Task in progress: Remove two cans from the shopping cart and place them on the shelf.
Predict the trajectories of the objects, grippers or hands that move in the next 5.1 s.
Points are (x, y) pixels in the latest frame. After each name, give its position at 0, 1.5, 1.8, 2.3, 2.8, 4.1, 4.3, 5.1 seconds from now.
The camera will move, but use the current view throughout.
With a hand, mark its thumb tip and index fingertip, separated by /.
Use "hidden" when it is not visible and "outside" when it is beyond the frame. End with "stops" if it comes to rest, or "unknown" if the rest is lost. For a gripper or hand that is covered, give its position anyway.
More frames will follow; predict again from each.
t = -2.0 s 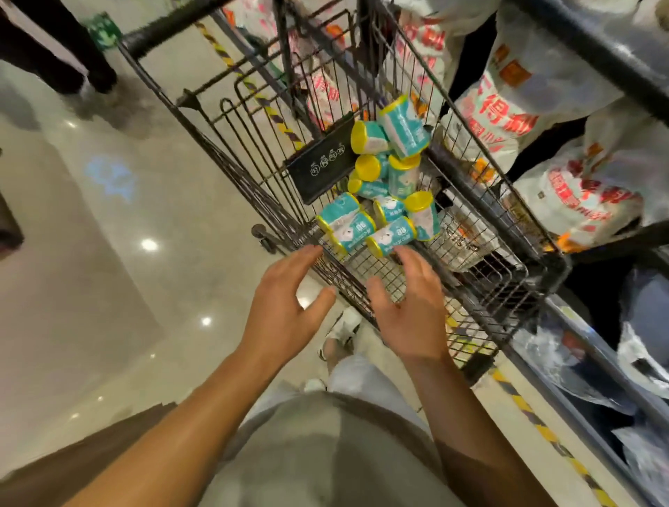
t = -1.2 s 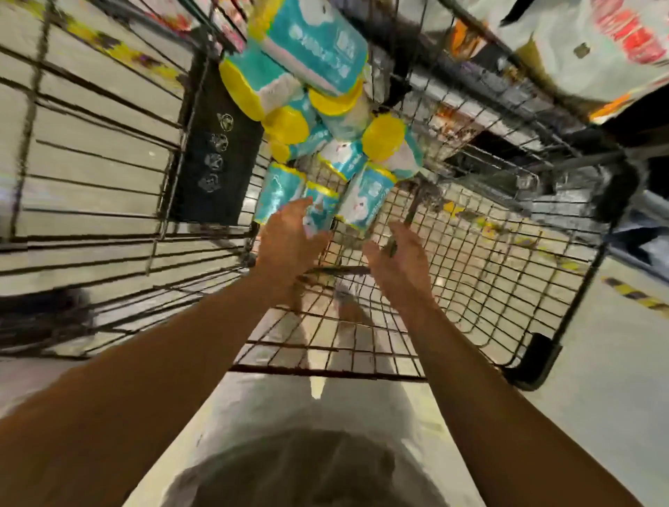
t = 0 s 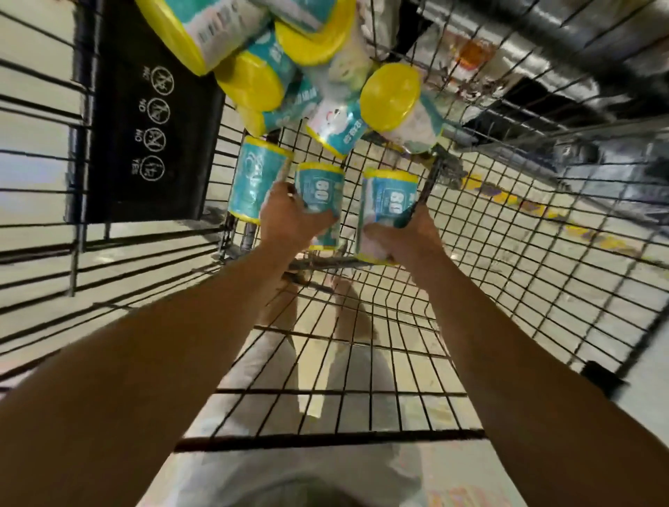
teal and yellow can-shaped bag roll: (319, 205) outside outside hidden hidden hidden hidden hidden
teal and yellow can-shaped bag roll: (386, 215) hidden outside hidden hidden hidden hidden hidden

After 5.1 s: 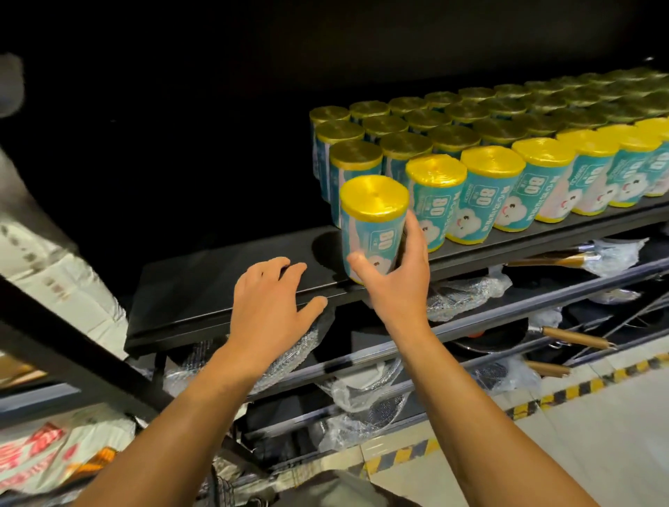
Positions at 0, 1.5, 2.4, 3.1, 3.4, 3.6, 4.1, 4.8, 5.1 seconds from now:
teal and yellow can-shaped bag roll: (373, 227) (368, 202) stops
left hand: (322, 297)/(298, 263) outside unknown
right hand: (351, 253)/(400, 210) outside/(383, 490) unknown

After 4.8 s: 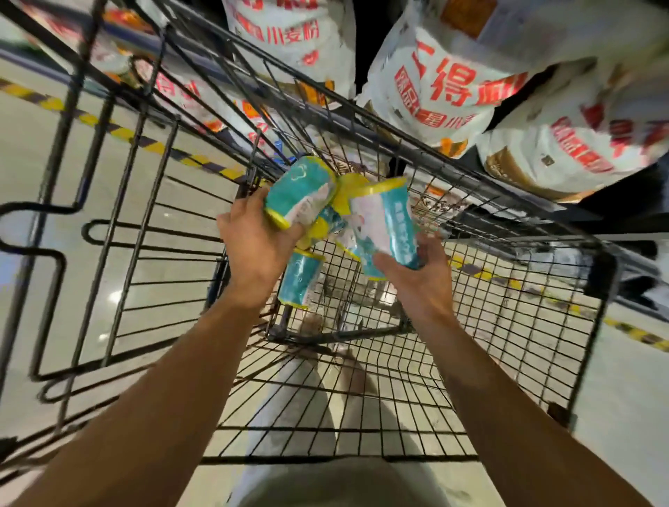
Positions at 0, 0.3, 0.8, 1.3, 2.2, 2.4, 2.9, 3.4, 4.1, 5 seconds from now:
teal and yellow can-shaped bag roll: (301, 194) (334, 247) (443, 421) outside outside outside outside outside hidden hidden
teal and yellow can-shaped bag roll: (384, 227) (432, 280) (618, 493) outside outside outside outside outside hidden hidden
left hand: (303, 221)/(267, 189) (330, 294)/(301, 258) outside/(430, 407) outside outside outside outside outside unknown
right hand: (375, 254)/(403, 236) (418, 311)/(429, 290) outside/(581, 426) outside outside outside outside outside unknown

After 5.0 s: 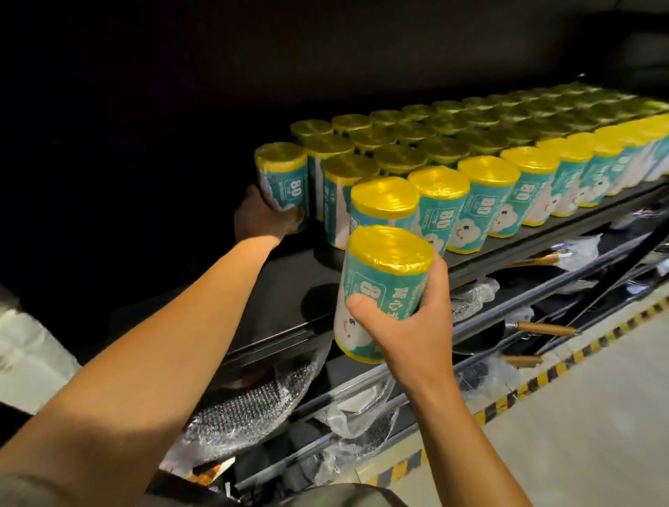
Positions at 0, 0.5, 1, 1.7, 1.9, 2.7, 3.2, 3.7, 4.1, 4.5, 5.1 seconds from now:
teal and yellow can-shaped bag roll: (283, 185) (275, 141) (275, 141) (275, 141) (275, 141) (275, 141) (275, 141) (275, 141) hidden hidden hidden
teal and yellow can-shaped bag roll: (380, 295) (388, 291) (318, 290) (298, 210) (293, 206) (282, 184) (286, 183) (316, 198) hidden hidden hidden
left hand: (299, 208)/(266, 196) (294, 217)/(276, 206) (333, 332)/(285, 268) (314, 239)/(268, 215) (311, 235)/(266, 211) (302, 209)/(262, 189) (303, 218)/(263, 199) (322, 408)/(272, 380) outside unknown
right hand: (348, 301)/(395, 244) (357, 292)/(390, 239) (319, 273)/(313, 225) (318, 329)/(321, 300) (319, 330)/(320, 300) (318, 329)/(320, 298) (318, 331)/(320, 301) (363, 438)/(341, 378) outside unknown

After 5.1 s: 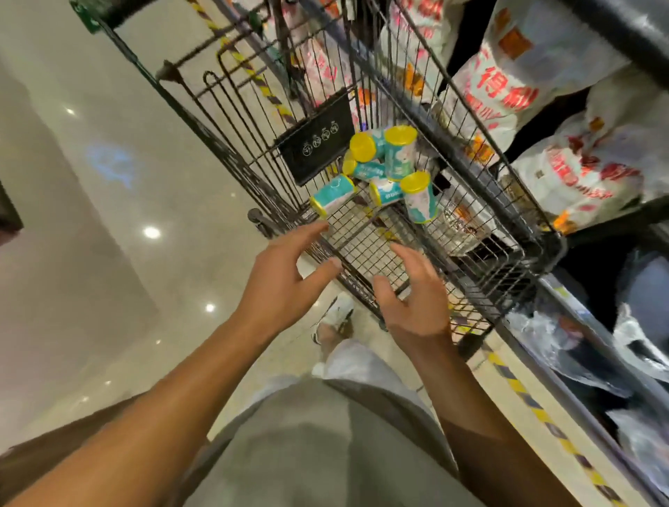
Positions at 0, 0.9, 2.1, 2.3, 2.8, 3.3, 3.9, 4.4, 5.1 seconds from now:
teal and yellow can-shaped bag roll: (332, 195) (340, 190) (367, 196) (390, 183) (402, 184) (375, 210) (467, 343) outside outside
teal and yellow can-shaped bag roll: (419, 197) (419, 197) (420, 209) (433, 209) (449, 226) (406, 266) outside outside outside
left hand: (339, 259)/(330, 220) (356, 175)/(351, 170) (377, 177)/(380, 172) (394, 157)/(402, 160) (413, 159)/(430, 155) (369, 183)/(383, 189) (450, 381)/(478, 337) outside outside
right hand: (377, 275)/(387, 246) (399, 200)/(424, 193) (425, 196)/(422, 199) (444, 190)/(437, 198) (463, 206)/(466, 210) (343, 274)/(411, 257) outside outside outside

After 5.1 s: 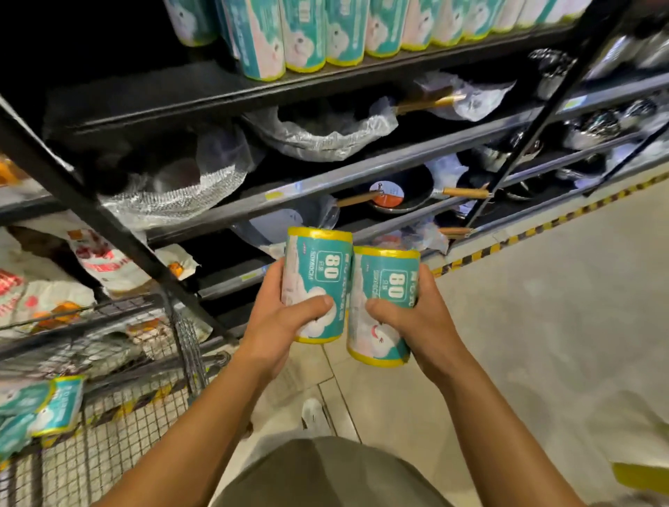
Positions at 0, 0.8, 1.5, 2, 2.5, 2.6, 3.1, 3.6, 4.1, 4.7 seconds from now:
teal and yellow can-shaped bag roll: (317, 284) (274, 103) (183, 17) (189, 9) outside outside outside outside outside hidden
teal and yellow can-shaped bag roll: (383, 305) (344, 77) (250, 38) (229, 43) (186, 37) (174, 21) (184, 3) (194, 15) (203, 20) hidden
left hand: (335, 304)/(314, 261) (290, 128)/(262, 118) (208, 43)/(175, 33) (209, 28)/(171, 24) (208, 50)/(197, 31) (195, 30)/(182, 10) (217, 16)/outside (222, 56)/(195, 42) (226, 162)/(200, 145) (166, 454)/(107, 451)
right hand: (365, 307)/(385, 273) (333, 112)/(338, 81) (246, 84)/(264, 48) (231, 88)/(255, 43) (189, 83)/(207, 33) (190, 71)/(203, 29) (238, 115)/(256, 95) (244, 106)/(252, 95) (258, 172)/(260, 148) (182, 408)/(165, 378)

